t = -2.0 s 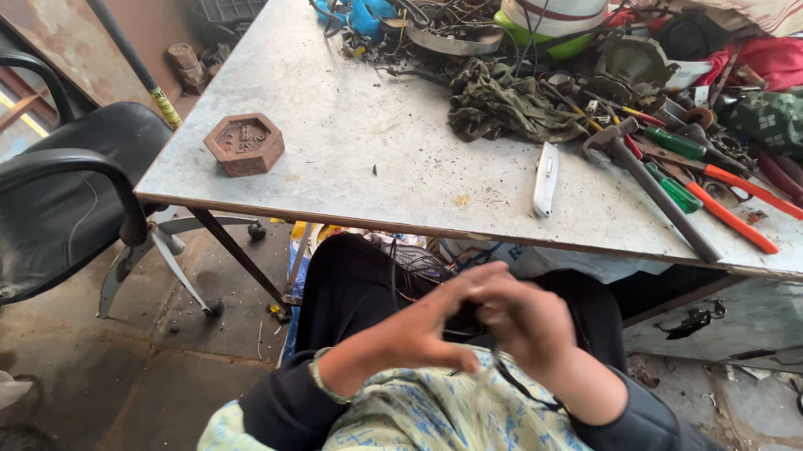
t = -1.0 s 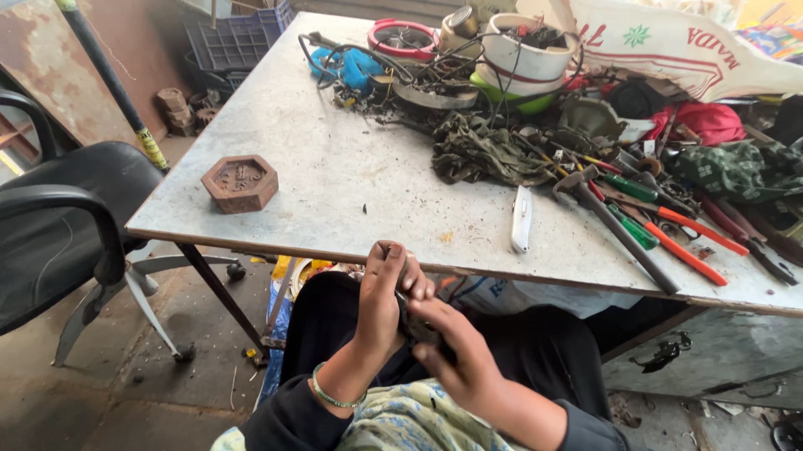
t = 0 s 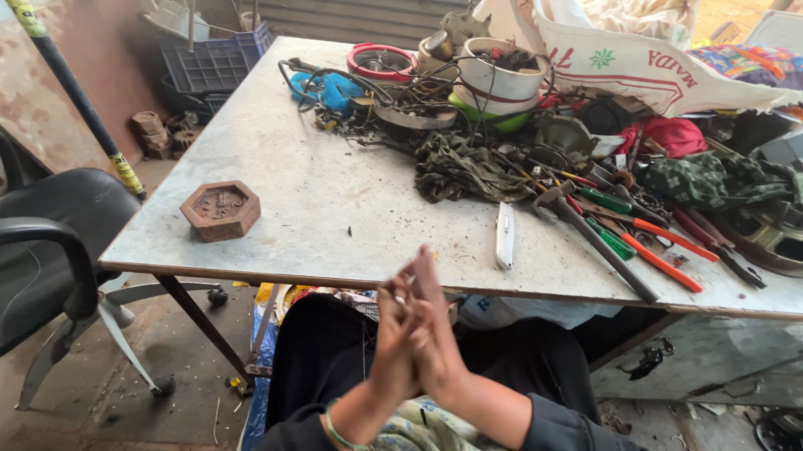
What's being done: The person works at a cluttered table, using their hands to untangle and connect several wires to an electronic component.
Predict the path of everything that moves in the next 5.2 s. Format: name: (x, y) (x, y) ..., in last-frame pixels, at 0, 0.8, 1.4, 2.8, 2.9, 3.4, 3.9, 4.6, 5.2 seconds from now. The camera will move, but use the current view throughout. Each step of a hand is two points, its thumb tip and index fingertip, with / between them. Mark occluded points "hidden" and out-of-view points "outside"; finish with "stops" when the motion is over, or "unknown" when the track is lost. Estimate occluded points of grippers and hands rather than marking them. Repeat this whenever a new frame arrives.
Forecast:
tangled cable with orange wire and frayed sheath: (404, 301) (390, 365) (455, 327) (467, 331) (487, 348) (467, 346) (493, 357) (466, 333) (494, 327)
left hand: (418, 310)/(412, 273) (319, 274)/(353, 230) (459, 333)/(463, 312) (461, 343)/(469, 338) (465, 344)/(468, 345) (478, 357)/(472, 336) (496, 371)/(493, 347) (459, 346)/(464, 342) (467, 355)/(473, 346)
right hand: (409, 324)/(408, 276) (390, 368)/(384, 348) (481, 313)/(464, 277) (465, 357)/(472, 339) (465, 364)/(480, 338) (485, 346)/(480, 325) (518, 340)/(483, 341) (497, 367)/(464, 328) (529, 330)/(516, 304)

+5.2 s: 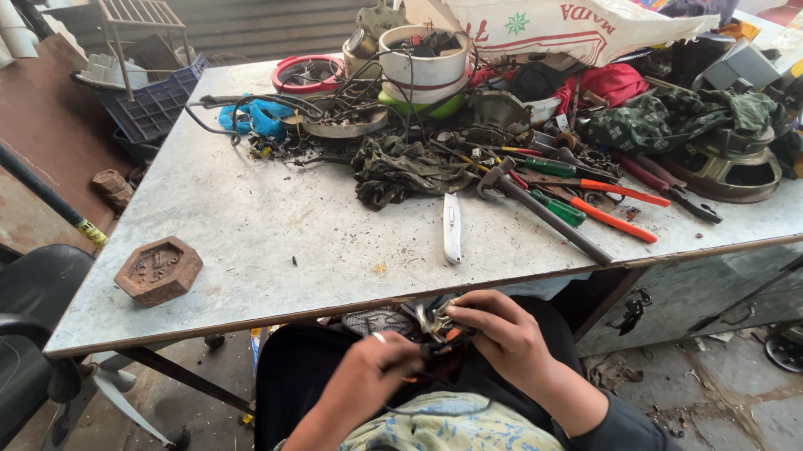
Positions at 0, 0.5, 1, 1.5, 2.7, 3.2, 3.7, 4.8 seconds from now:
tangled cable with orange wire and frayed sheath: (437, 333) (439, 382) (431, 367) (411, 356) (428, 381) (410, 362) (411, 339) (417, 374)
left hand: (417, 366)/(422, 356) (428, 374)/(434, 328) (417, 348)/(424, 349) (401, 337)/(412, 332) (409, 369)/(402, 341) (389, 330)/(397, 336) (394, 334)/(403, 327) (405, 349)/(406, 341)
right hand: (471, 330)/(448, 309) (439, 383)/(418, 350) (432, 343)/(434, 333) (428, 409)/(399, 350) (440, 372)/(429, 370) (464, 306)/(445, 298) (429, 356)/(412, 322) (432, 395)/(404, 357)

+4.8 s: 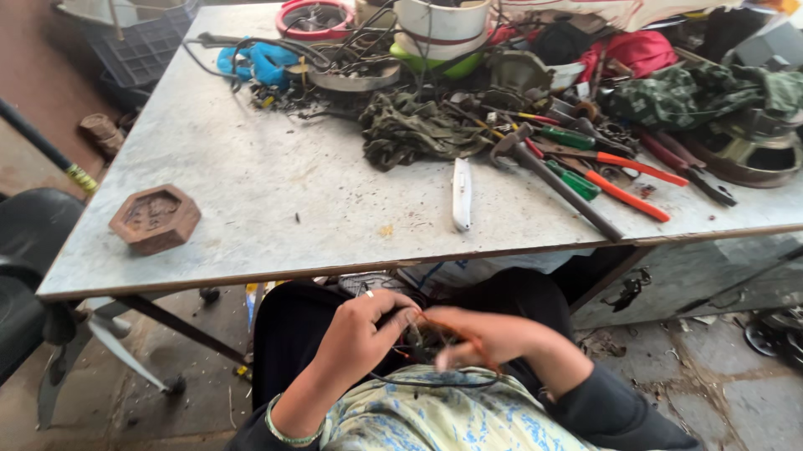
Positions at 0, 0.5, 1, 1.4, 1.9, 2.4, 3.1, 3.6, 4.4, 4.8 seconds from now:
tangled cable with orange wire and frayed sheath: (424, 336) (411, 331) (417, 305) (446, 300) (441, 295) (423, 293) (423, 317) (412, 312) (430, 306) (418, 290)
left hand: (415, 311)/(415, 303) (398, 289)/(408, 296) (388, 289)/(399, 273) (430, 336)/(433, 314) (424, 317)/(420, 301) (405, 293)/(402, 302) (416, 299)/(408, 302) (402, 283)/(397, 293) (410, 304)/(412, 287) (416, 305)/(420, 284)
right hand: (438, 357)/(410, 319) (414, 357)/(404, 305) (452, 336)/(439, 295) (526, 252)/(467, 231) (468, 265)/(446, 262) (444, 317)/(446, 278) (437, 294)/(447, 284) (423, 343)/(432, 330) (488, 252)/(475, 245) (429, 334)/(436, 252)

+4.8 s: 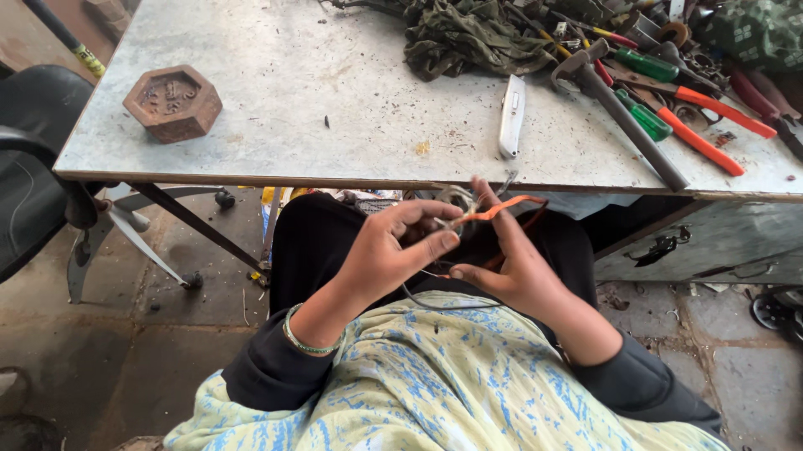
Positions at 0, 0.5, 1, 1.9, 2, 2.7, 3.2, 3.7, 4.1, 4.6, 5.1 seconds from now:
tangled cable with orange wire and frayed sheath: (454, 223) (434, 259) (455, 266) (453, 281) (454, 301) (444, 224) (429, 262) (500, 247) (472, 265) (493, 297) (442, 265)
left hand: (453, 238)/(458, 216) (434, 216)/(428, 213) (432, 229)/(431, 229) (451, 265)/(418, 211) (454, 280)/(455, 224) (408, 201)/(419, 216) (397, 194)/(409, 209) (468, 315)/(461, 279) (472, 282)/(441, 245) (477, 303)/(482, 295) (411, 202)/(419, 212)
right hand: (457, 271)/(480, 183) (441, 298)/(432, 257) (528, 327)/(500, 289) (464, 258)/(456, 279) (464, 280)/(452, 299) (508, 244)/(536, 190) (448, 295)/(439, 271) (562, 212)/(536, 191) (495, 232)/(465, 224) (450, 260)/(449, 289) (534, 215)/(519, 207)

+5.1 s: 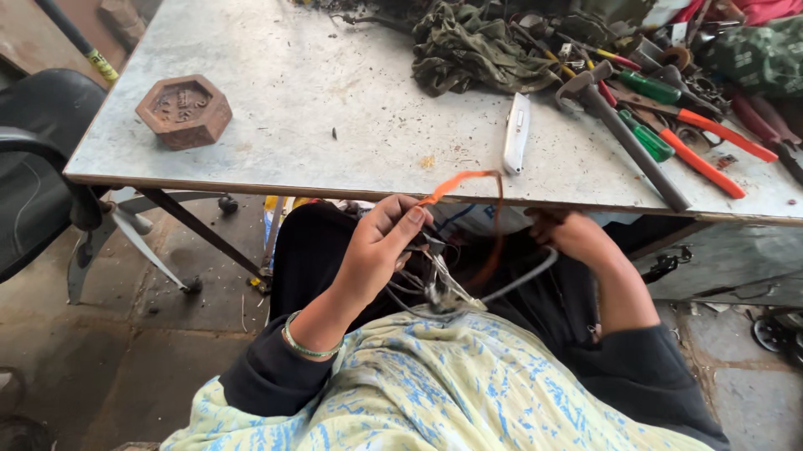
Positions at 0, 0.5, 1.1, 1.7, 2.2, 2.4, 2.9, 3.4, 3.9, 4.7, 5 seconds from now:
tangled cable with orange wire and frayed sheath: (445, 276) (447, 275) (453, 242) (522, 255) (501, 245) (511, 248) (524, 247) (461, 309) (446, 302) (465, 245) (467, 269)
left hand: (417, 214)/(425, 223) (428, 221)/(436, 230) (400, 196)/(407, 201) (476, 292)/(477, 269) (468, 296)/(458, 265) (460, 284)/(473, 268) (466, 298)/(491, 297) (449, 264)/(454, 245) (422, 226)/(424, 250) (397, 196)/(412, 208) (420, 219)/(416, 216)
right hand: (535, 229)/(520, 221) (452, 307)/(453, 231) (515, 250)/(507, 235) (659, 257)/(623, 216) (555, 217)/(559, 206) (554, 213)/(574, 205) (624, 226)/(606, 197) (469, 348)/(460, 337) (545, 196)/(539, 193) (544, 263)/(535, 243) (545, 334)/(537, 291)

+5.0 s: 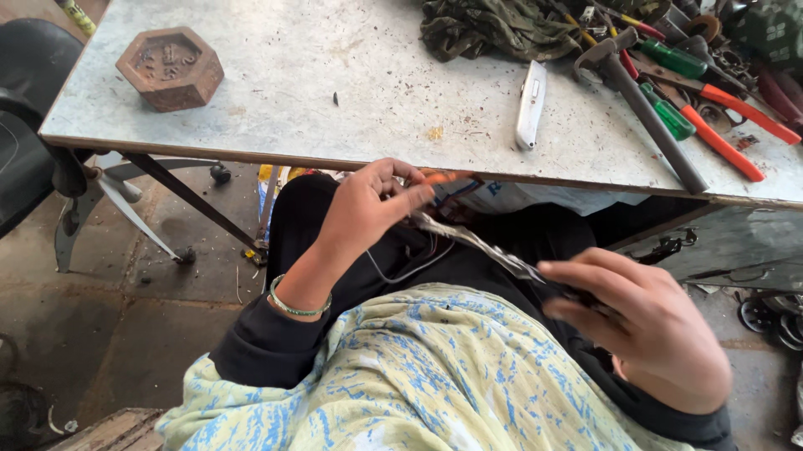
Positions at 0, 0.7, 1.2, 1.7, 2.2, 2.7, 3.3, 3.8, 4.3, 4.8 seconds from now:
tangled cable with orange wire and frayed sheath: (477, 246) (556, 259) (524, 252) (497, 254) (502, 267) (489, 257) (486, 247) (474, 265) (489, 273) (485, 267)
left hand: (429, 191)/(424, 187) (506, 302)/(497, 291) (486, 245)/(487, 237) (489, 266)/(477, 258) (497, 290)/(493, 270) (486, 271)/(491, 210) (472, 263)/(476, 233) (487, 276)/(478, 236) (473, 277)/(496, 235) (490, 288)/(496, 246)
right hand: (556, 316)/(550, 272) (657, 228)/(668, 209) (575, 294)/(558, 244) (516, 241)/(489, 210) (511, 246)/(512, 251) (515, 271)/(526, 261) (458, 285)/(499, 201) (489, 274)/(486, 274) (474, 287)/(487, 256) (481, 292)/(501, 222)

